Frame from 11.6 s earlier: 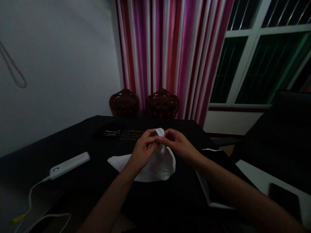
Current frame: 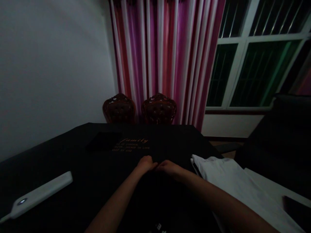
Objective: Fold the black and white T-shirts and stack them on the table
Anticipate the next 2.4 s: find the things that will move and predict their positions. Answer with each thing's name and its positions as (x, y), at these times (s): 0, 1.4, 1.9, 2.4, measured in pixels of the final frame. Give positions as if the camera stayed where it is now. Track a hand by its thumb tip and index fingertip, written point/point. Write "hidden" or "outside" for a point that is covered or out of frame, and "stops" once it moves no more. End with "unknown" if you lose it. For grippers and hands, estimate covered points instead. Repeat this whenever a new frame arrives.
black T-shirt with NEVER STOP print: (158, 201) (151, 216) (158, 169) (149, 142)
left hand: (158, 163)/(154, 167) (151, 172)/(150, 172) outside (80, 90)/(81, 90)

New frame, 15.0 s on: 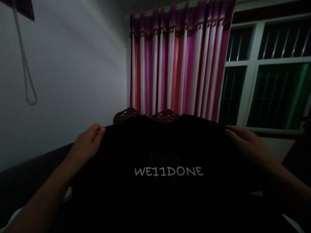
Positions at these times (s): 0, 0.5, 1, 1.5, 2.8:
black T-shirt with WE11DONE print: (166, 178) (159, 195) (159, 203) (133, 201) (136, 186)
left hand: (105, 131)/(104, 134) (156, 193)/(160, 189) outside (155, 205)/(151, 202) (135, 156)/(132, 154)
right hand: (225, 131)/(220, 133) (197, 175)/(201, 178) (200, 178)/(203, 179) (165, 143)/(167, 140) (146, 155)/(144, 156)

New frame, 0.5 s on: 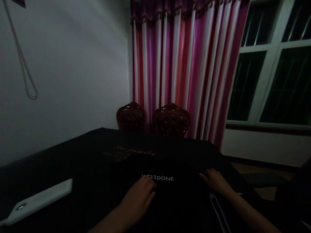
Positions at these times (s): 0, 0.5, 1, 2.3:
black T-shirt with WE11DONE print: (158, 197) (158, 205) (126, 206) (134, 185)
left hand: (155, 194)/(159, 190) outside (152, 210)/(148, 205) (134, 152)/(132, 150)
right hand: (201, 174)/(206, 177) (205, 177)/(208, 179) (167, 139)/(169, 136) (146, 151)/(144, 152)

